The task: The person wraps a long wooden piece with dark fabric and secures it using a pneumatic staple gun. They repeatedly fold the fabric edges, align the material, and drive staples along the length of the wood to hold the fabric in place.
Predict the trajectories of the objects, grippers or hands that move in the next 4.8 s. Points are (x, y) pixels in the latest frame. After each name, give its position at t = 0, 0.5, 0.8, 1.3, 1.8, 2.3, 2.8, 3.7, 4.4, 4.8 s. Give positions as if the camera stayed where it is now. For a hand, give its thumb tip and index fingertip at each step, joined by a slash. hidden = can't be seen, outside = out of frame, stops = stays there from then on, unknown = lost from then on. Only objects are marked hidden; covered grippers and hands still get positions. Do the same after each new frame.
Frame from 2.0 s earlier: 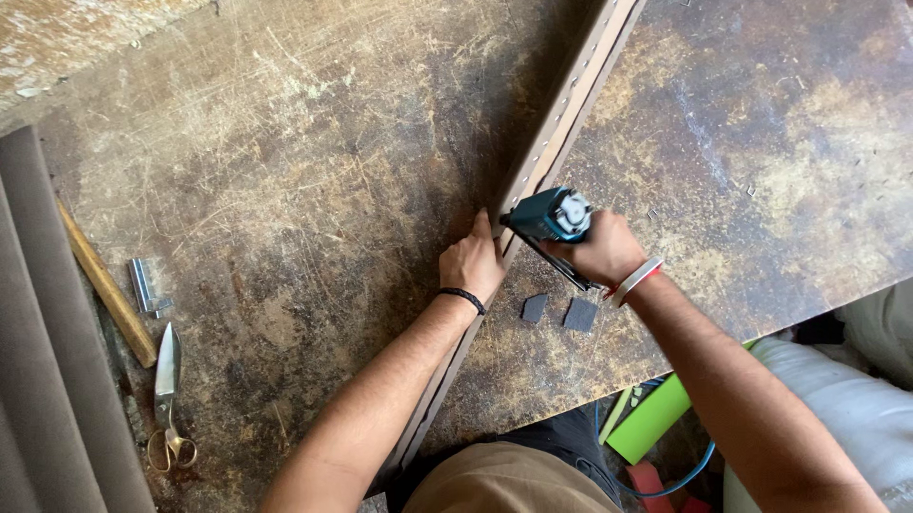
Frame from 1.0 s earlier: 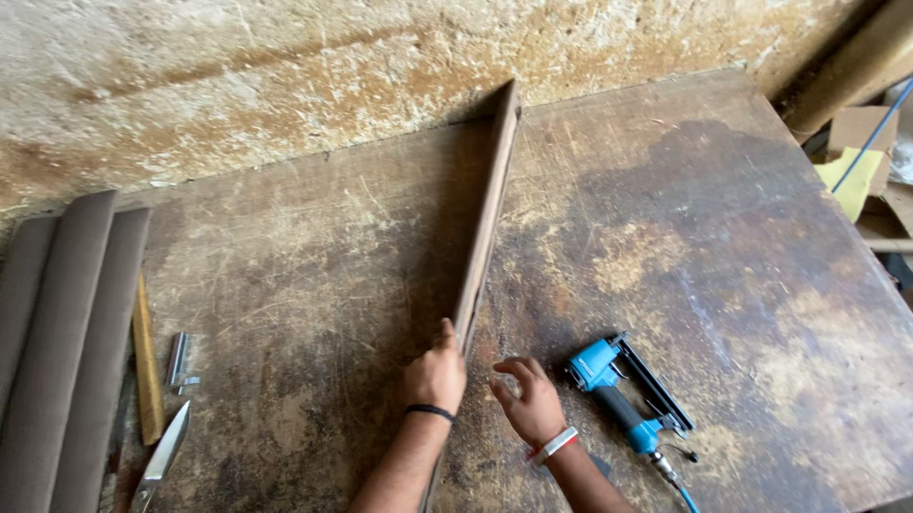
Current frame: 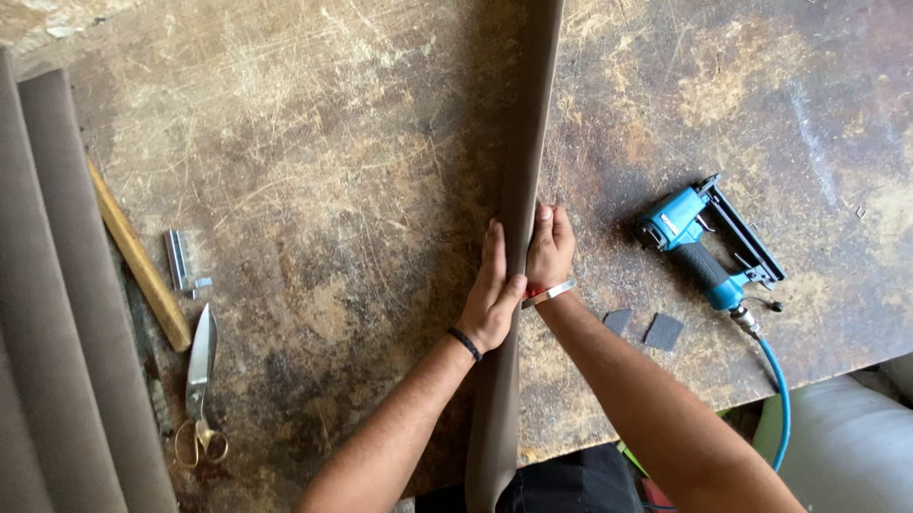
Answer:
long fabric-wrapped wooden plank: (515, 235) (509, 220) (509, 211) (505, 205) (502, 200) (506, 211) (516, 213) (527, 223) (519, 203) (512, 197)
blue pneumatic staple gun: (706, 244) (706, 244) (701, 235) (607, 228) (577, 243) (565, 295) (640, 284) (649, 302) (649, 302) (624, 268)
left hand: (522, 273)/(497, 223) (521, 262)/(494, 204) (513, 260)/(495, 192) (502, 255)/(481, 189) (499, 265)/(475, 202) (494, 308)/(471, 241) (515, 369)/(480, 303) (539, 303)/(510, 251) (500, 310)/(478, 258) (499, 312)/(476, 259)
right hand: (547, 206)/(533, 216) (531, 189)/(521, 201) (629, 243)/(660, 218) (591, 233)/(594, 219) (554, 249)/(558, 241) (546, 304)/(563, 289) (592, 292)/(610, 254) (531, 298)/(523, 298) (506, 283)/(500, 294) (589, 270)/(611, 216)

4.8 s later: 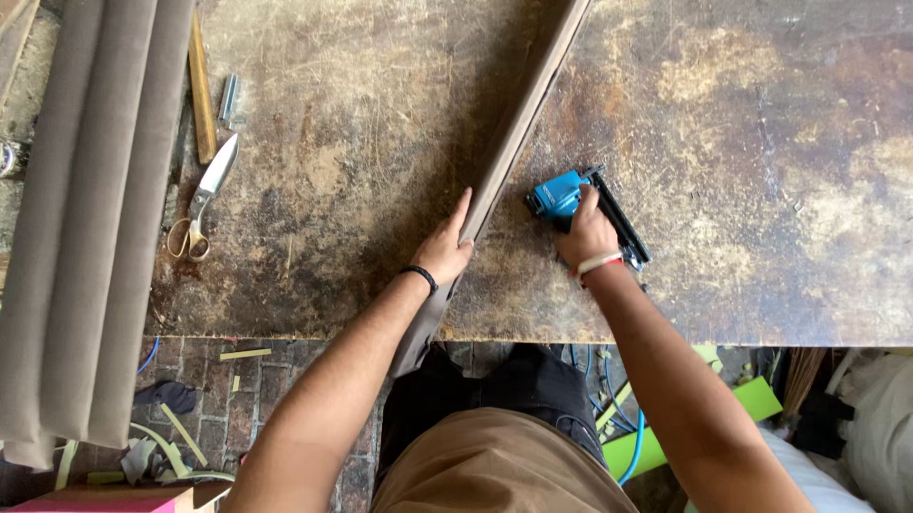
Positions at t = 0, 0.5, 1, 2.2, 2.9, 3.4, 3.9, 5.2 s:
long fabric-wrapped wooden plank: (509, 143) (503, 152) (501, 161) (525, 186) (535, 163) (518, 147) (521, 151) (525, 160)
blue pneumatic staple gun: (582, 212) (539, 206) (517, 236) (590, 248) (590, 248) (590, 248) (573, 227) (479, 324)
left hand: (471, 244)/(464, 190) (468, 243)/(462, 185) (469, 248)/(463, 184) (474, 324)/(458, 268) (518, 276)/(513, 224) (461, 279)/(450, 229) (464, 277)/(454, 221) (459, 316)/(447, 256)
right hand: (561, 233)/(592, 188) (525, 218)/(531, 218) (508, 250)/(522, 237) (505, 285)/(491, 292) (489, 276)/(487, 269) (471, 244)/(466, 255) (572, 254)/(597, 219) (494, 331)/(526, 328)

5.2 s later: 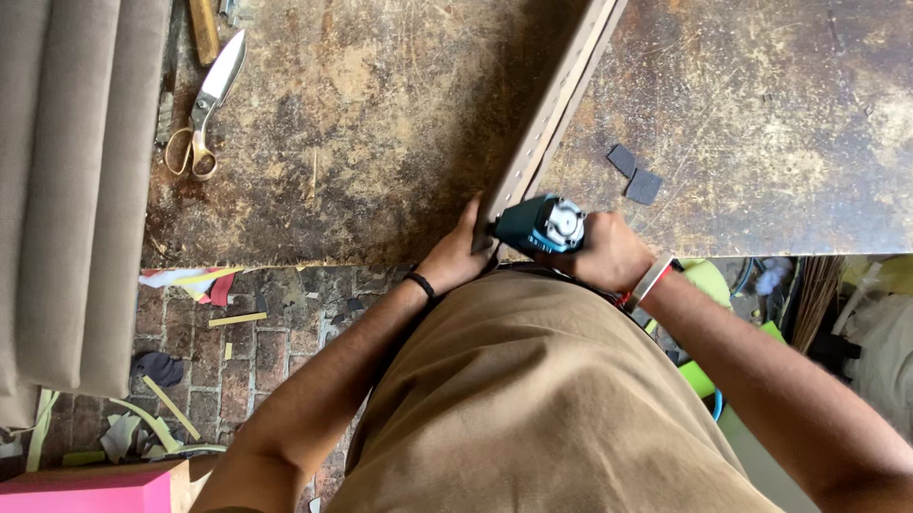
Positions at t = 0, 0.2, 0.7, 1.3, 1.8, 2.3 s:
blue pneumatic staple gun: (545, 235) (540, 241) (537, 245) (693, 158) (706, 153) (706, 153)
left hand: (492, 252)/(478, 187) (484, 272)/(474, 195) (471, 267)/(465, 201) (397, 305)/(384, 255) (404, 292)/(376, 213) (412, 293)/(375, 195)
right hand: (542, 258)/(573, 256) (543, 264)/(577, 268) (546, 267)/(580, 268) (665, 192)/(676, 147) (560, 221)/(569, 176) (504, 187)/(459, 129)

